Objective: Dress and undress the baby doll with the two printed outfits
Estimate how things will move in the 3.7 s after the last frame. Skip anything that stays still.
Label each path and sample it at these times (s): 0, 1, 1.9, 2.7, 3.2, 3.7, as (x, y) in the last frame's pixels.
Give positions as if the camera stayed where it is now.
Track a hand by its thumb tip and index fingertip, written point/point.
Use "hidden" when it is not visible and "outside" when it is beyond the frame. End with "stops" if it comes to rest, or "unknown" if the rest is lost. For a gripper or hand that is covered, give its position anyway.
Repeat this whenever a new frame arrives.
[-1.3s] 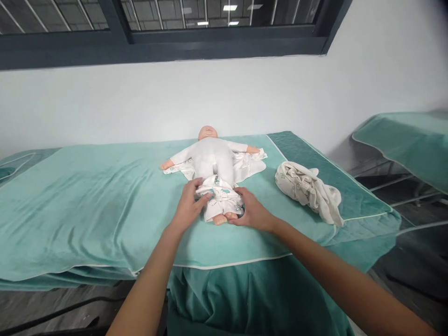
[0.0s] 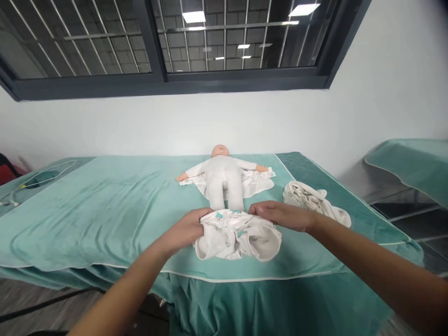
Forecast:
baby doll with white cloth body: (223, 172) (223, 172) (223, 172) (226, 174) (186, 163) (170, 168)
white baby pants with teal print: (237, 235) (250, 198) (215, 212) (185, 193) stops
left hand: (218, 232)/(221, 225) (218, 165)/(205, 168) (211, 218)/(213, 206) (220, 173)/(219, 175) (174, 159)/(178, 163) (156, 169)/(155, 172)
right hand: (252, 211)/(255, 224) (271, 132)/(279, 147) unknown

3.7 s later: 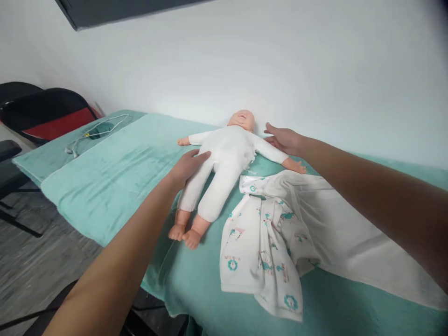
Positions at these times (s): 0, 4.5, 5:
baby doll with white cloth body: (228, 152) (245, 158) (245, 158)
white baby pants with teal print: (262, 247) hidden outside
white baby shirt with teal print: (350, 229) hidden outside

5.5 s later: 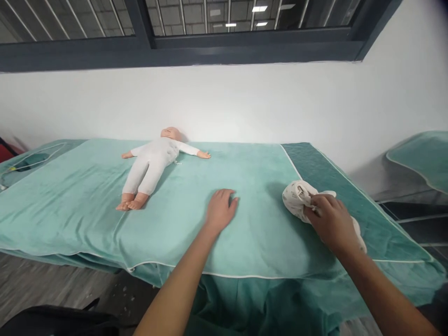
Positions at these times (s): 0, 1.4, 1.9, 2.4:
cream baby shirt with pale print: (298, 197) (219, 195) (228, 199) (233, 199)
cream baby pants with pale print: (351, 229) (254, 214) hidden hidden
left hand: (236, 199)/(236, 195) (203, 186)/(206, 184) (198, 185)/(202, 184) (202, 183)/(208, 182)
right hand: (307, 209)/(308, 205) (227, 186)/(230, 186) unknown

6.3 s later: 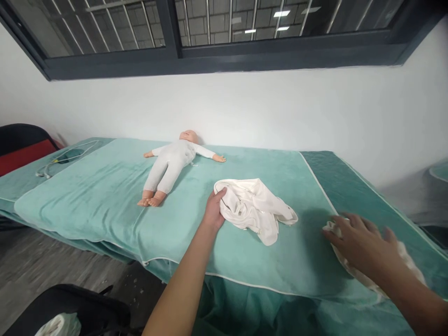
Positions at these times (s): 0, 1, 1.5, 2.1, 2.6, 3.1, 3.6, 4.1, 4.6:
cream baby shirt with pale print: (253, 207) (256, 189) (250, 195) (246, 196) (249, 187) (246, 187) (249, 185) (245, 184) (240, 185)
left hand: (229, 189)/(230, 186) (211, 160)/(221, 154) (220, 163)/(209, 166) (238, 181)/(236, 176) (239, 170)/(234, 161) (241, 177)/(236, 170) (236, 199)/(236, 192) (234, 196)/(236, 191) (233, 196)/(236, 192)

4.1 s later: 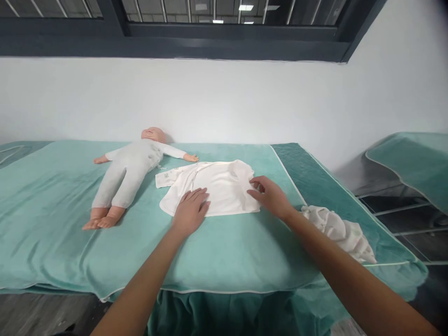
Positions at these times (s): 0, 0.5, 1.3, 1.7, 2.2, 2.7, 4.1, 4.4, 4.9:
left hand: (207, 202)/(210, 196) (207, 202)/(210, 196) (207, 201)/(210, 196) (206, 201)/(210, 197) (207, 201)/(210, 197) (206, 200)/(210, 197) (208, 180)/(205, 174) (206, 169)/(203, 165) (208, 173)/(209, 173)
right hand: (248, 190)/(249, 186) (238, 200)/(245, 198) (233, 200)/(233, 201) (294, 173)/(290, 170) (283, 175)/(286, 173) (292, 168)/(292, 167) (239, 170)/(240, 166) (243, 169)/(239, 167) (229, 174)/(231, 167)

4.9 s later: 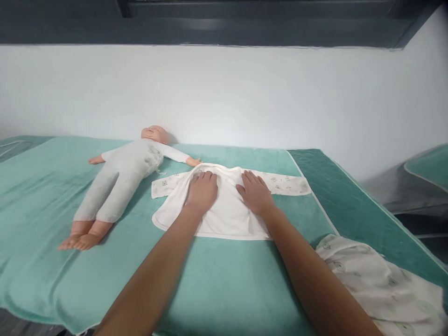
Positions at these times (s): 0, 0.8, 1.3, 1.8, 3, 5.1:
cream baby shirt with pale print: (227, 202) (214, 205) (212, 205) (211, 205) (216, 209) (202, 210)
left hand: (214, 183)/(215, 181) (182, 195)/(184, 191) (177, 181)/(174, 179) (168, 178)/(170, 172) (193, 236)/(182, 253) (117, 164)/(128, 172)
right hand: (239, 185)/(241, 175) (220, 192)/(223, 179) (211, 187)/(212, 178) (205, 188)/(210, 175) (230, 246)/(232, 228) unknown

